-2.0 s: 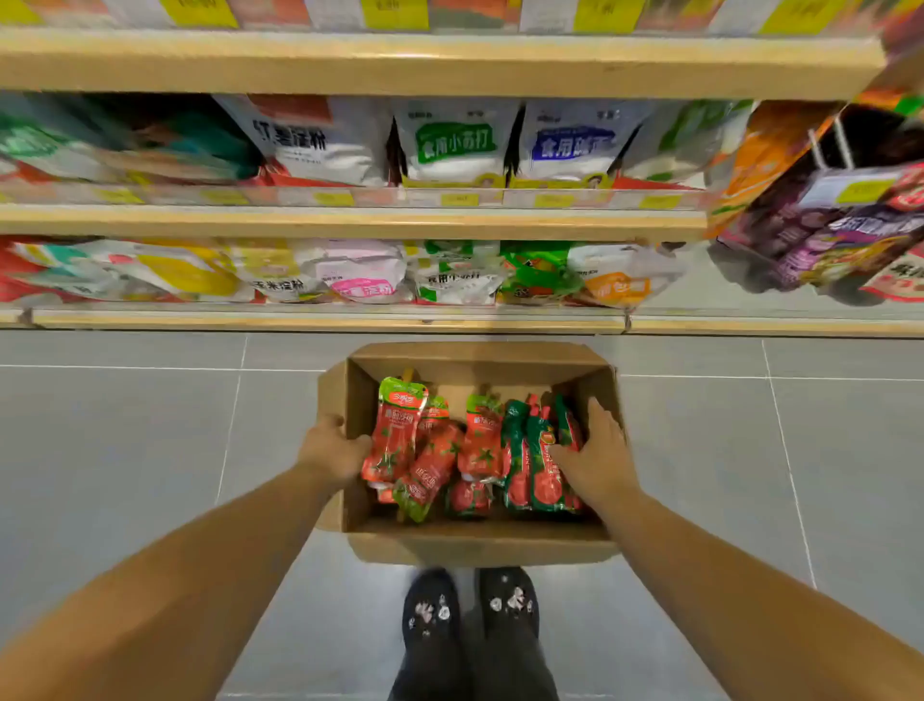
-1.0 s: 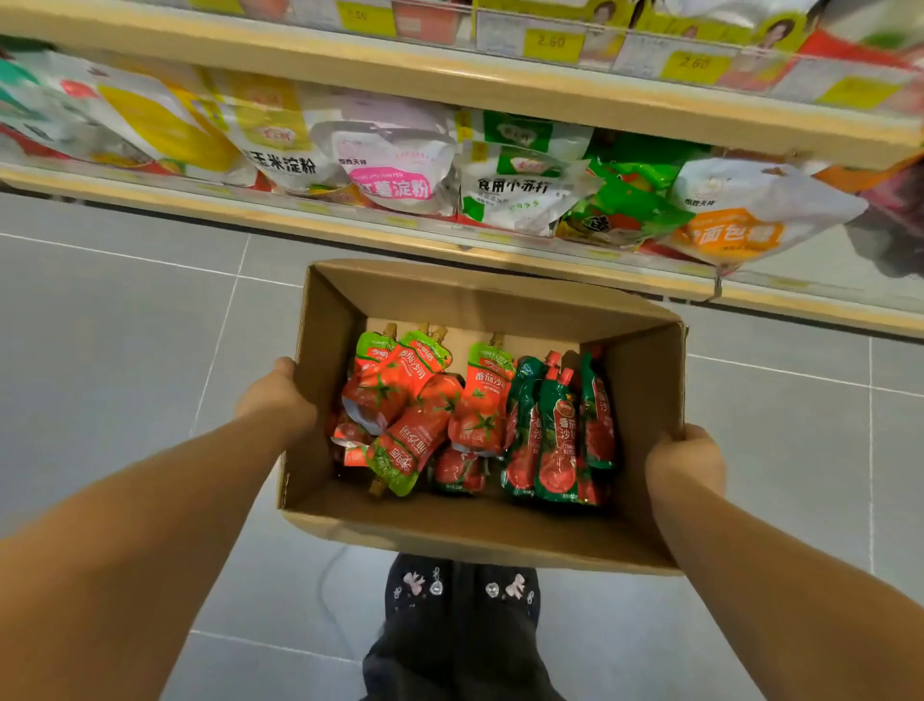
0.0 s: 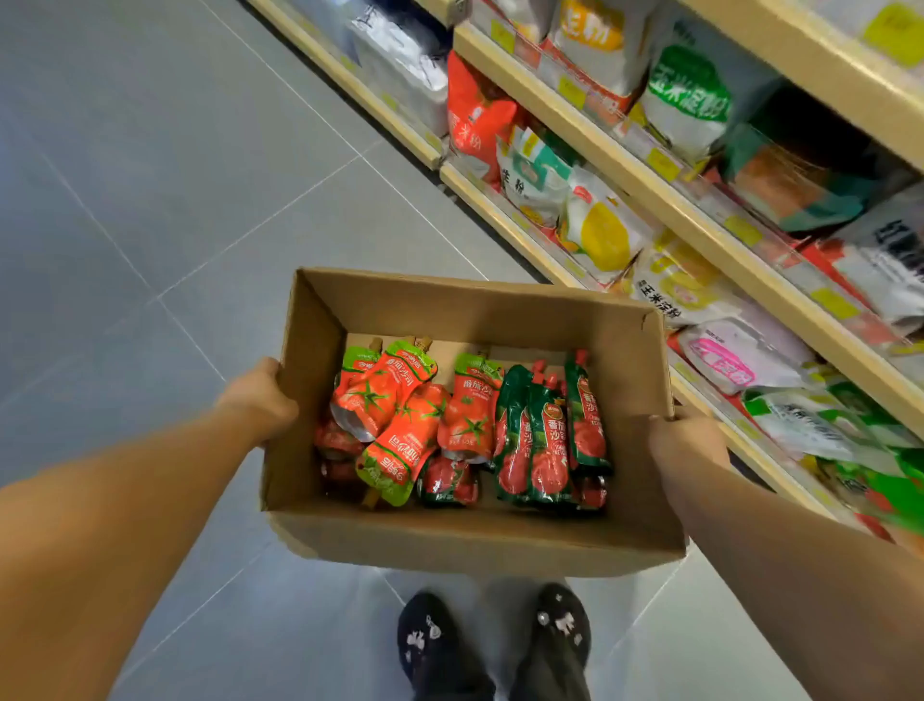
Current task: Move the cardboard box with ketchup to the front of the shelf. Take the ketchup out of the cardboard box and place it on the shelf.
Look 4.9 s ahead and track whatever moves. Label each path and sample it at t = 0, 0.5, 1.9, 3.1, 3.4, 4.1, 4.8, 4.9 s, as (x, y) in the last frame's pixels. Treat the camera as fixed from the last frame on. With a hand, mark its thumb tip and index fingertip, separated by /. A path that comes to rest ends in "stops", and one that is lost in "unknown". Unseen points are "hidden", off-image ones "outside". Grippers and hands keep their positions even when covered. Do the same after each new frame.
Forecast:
open cardboard box: (472, 419) (357, 312) (163, 87) (171, 87) (203, 92) (215, 90) stops
dark green ketchup pouch: (585, 416) (585, 416) (585, 416) (585, 416) (585, 416) (213, 35) outside outside
left hand: (285, 402)/(280, 374) (118, 293)/(114, 275) outside outside outside outside/(180, 2) outside outside
right hand: (658, 416)/(646, 412) (467, 220)/(467, 223) outside (144, 2)/(156, 18) (180, 18)/(191, 32) (193, 36)/(217, 46) outside outside

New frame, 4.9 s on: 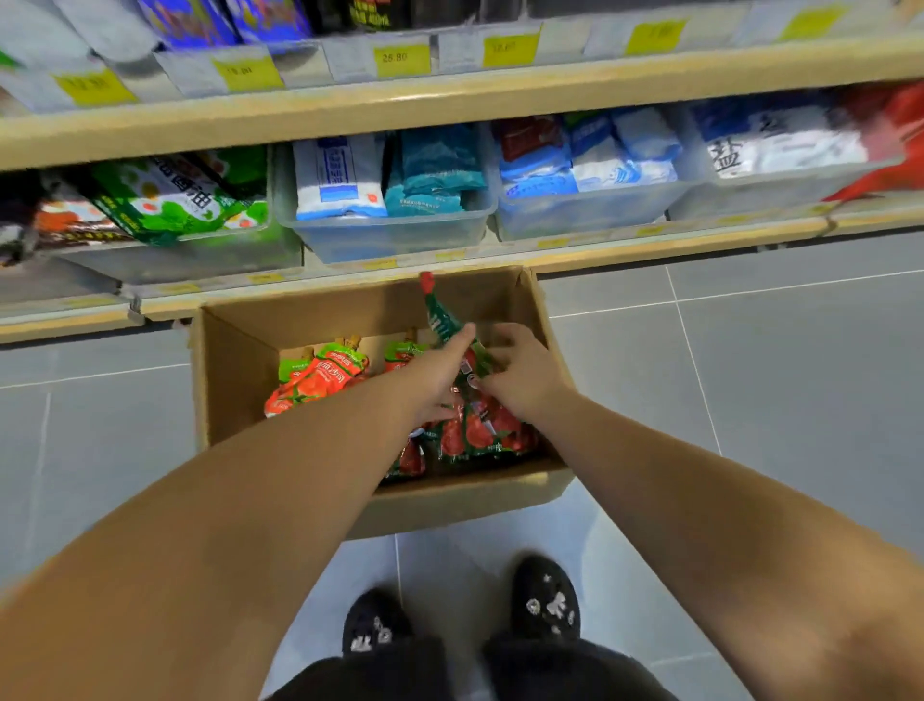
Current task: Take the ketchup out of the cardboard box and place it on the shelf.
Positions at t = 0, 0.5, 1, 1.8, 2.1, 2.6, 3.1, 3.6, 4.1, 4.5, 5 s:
dark green ketchup pouch: (459, 350) (676, 284) outside outside outside outside outside outside outside outside outside
left hand: (473, 324)/(463, 353) (639, 235)/(598, 248) outside/(906, 65) outside outside outside outside outside outside outside outside
right hand: (473, 378)/(494, 325) (680, 313)/(657, 315) outside/(923, 124) outside outside outside outside outside outside outside outside

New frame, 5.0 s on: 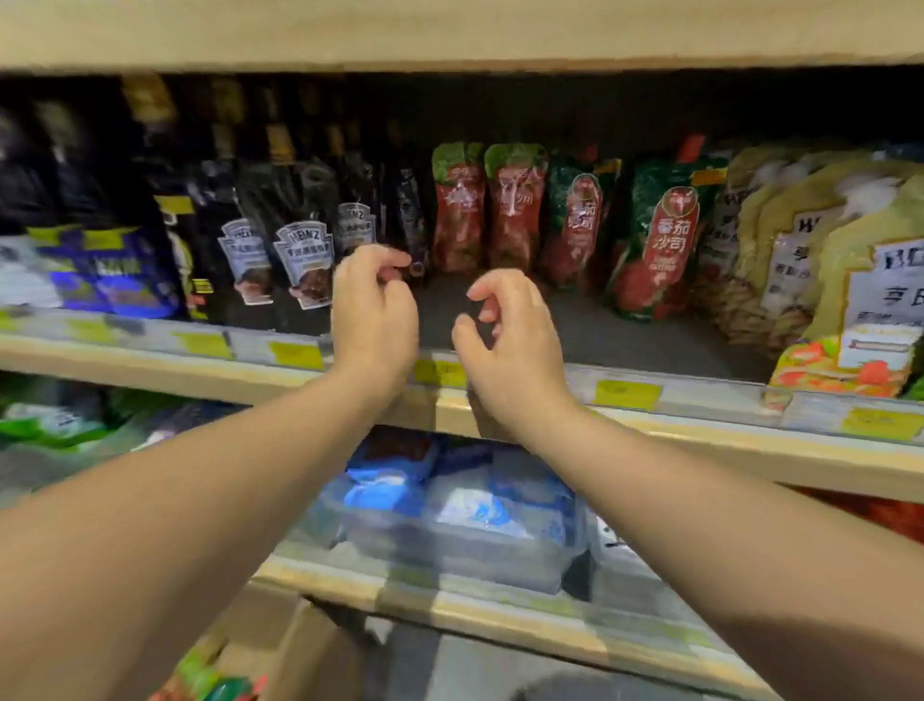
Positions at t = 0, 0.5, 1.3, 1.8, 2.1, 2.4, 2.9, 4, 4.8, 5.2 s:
dark green ketchup pouch: outside outside outside (95, 698) (138, 562) (347, 413) (582, 268) (569, 240) (577, 242) (577, 242)
left hand: (389, 289)/(408, 261) (139, 600)/(155, 580) outside (63, 629)/(70, 646) (122, 473)/(112, 491) (320, 327)/(311, 344) (566, 259)/(544, 252) (541, 309)/(544, 307) (359, 307)/(376, 281) (132, 624)/(136, 594)
right hand: (462, 317)/(465, 296) (199, 602)/(203, 576) outside (118, 643)/(161, 660) (174, 526)/(210, 560) (366, 382)/(364, 427) (595, 227)/(602, 269) (594, 287)/(576, 296) (426, 267)/(439, 285) (170, 532)/(195, 552)

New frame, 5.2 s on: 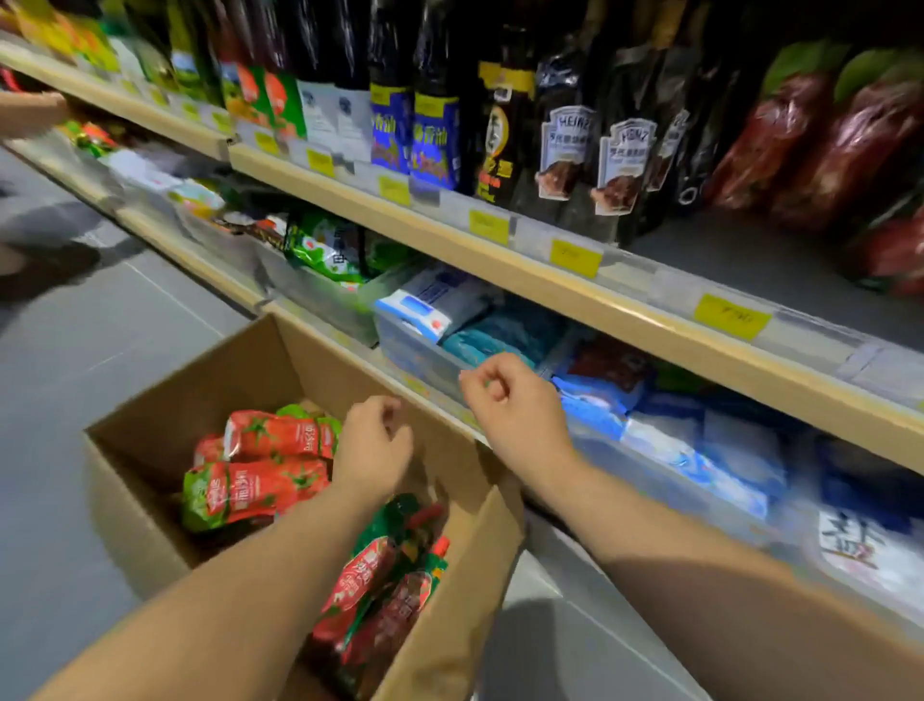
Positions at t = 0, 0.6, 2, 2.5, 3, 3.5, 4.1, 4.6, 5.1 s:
red ketchup pouch with light green top: hidden (347, 501) (559, 305) (781, 217) (781, 216) (787, 206) (795, 184) (834, 182) (834, 182)
left hand: (399, 427)/(399, 408) (318, 503)/(317, 497) (510, 298)/(513, 317) (825, 145)/(797, 162) (788, 170)/(771, 201) (766, 215)/(758, 228) (762, 209)/(763, 207) (588, 214)/(604, 211) (283, 458)/(285, 461)
right hand: (463, 374)/(478, 397) (341, 513)/(331, 512) (597, 312)/(592, 329) (891, 217)/(895, 214) (874, 211)/(860, 222) (846, 243)/(841, 229) (837, 223)/(820, 216) (631, 239)/(633, 208) (363, 447)/(376, 434)

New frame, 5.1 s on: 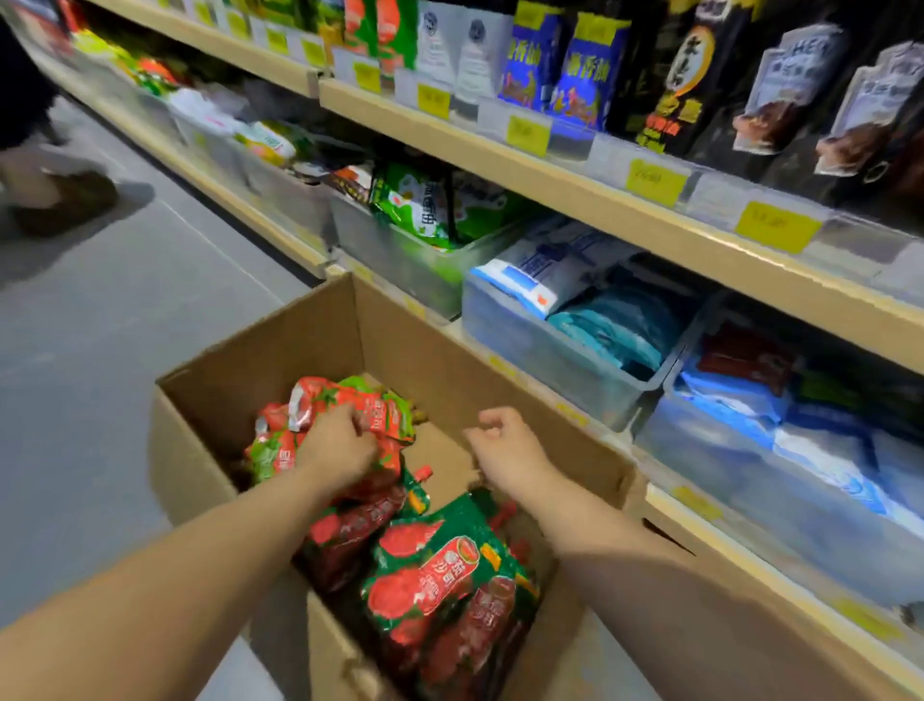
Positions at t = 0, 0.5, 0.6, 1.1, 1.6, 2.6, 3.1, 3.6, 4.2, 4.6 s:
red ketchup pouch with light green top: (310, 458) (322, 460) (323, 463) (385, 459) (505, 368) outside outside outside outside outside
left hand: (367, 434)/(369, 437) (339, 473)/(334, 443) (341, 474)/(337, 441) (365, 484)/(324, 453) (460, 361)/(467, 361) outside outside outside/(918, 216) outside/(899, 210) outside/(903, 201)
right hand: (463, 430)/(472, 417) (380, 464)/(377, 474) (380, 458)/(377, 477) (437, 430)/(443, 445) (574, 390)/(579, 414) outside outside outside outside outside

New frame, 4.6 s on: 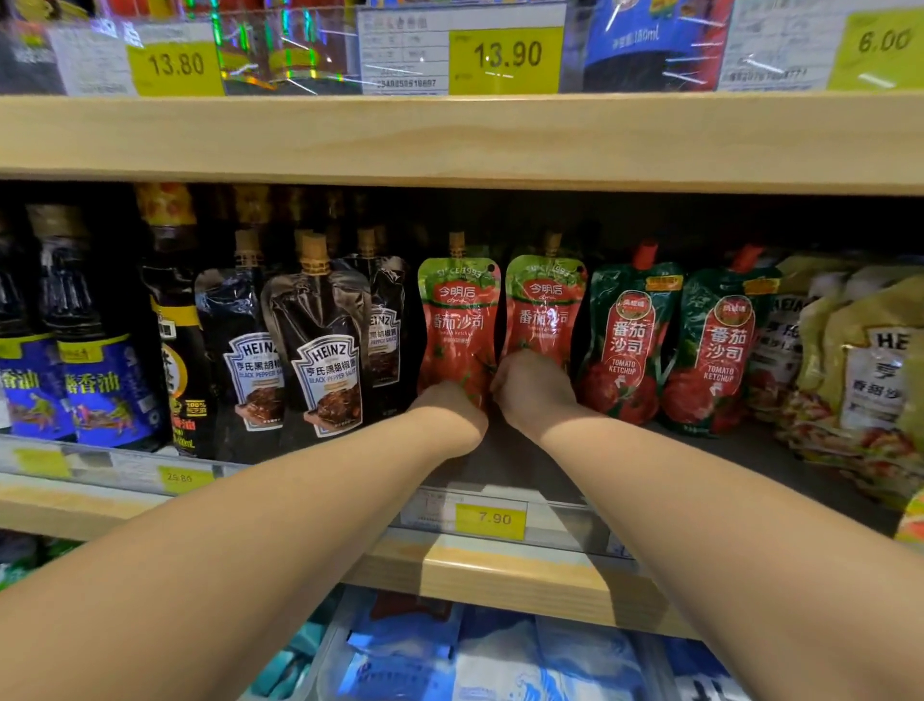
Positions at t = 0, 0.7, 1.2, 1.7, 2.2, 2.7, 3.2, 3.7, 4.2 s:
dark green ketchup pouch: outside outside outside outside outside outside (391, 618) (637, 366) (665, 380)
left hand: (470, 406)/(452, 398) (417, 386)/(426, 350) outside outside outside outside (376, 596)/(354, 642) (587, 367)/(563, 333) (616, 438)/(582, 392)
right hand: (510, 383)/(499, 381) (477, 376)/(475, 361) outside outside outside outside (473, 544)/(469, 591) (662, 343)/(659, 350) (687, 411)/(683, 397)

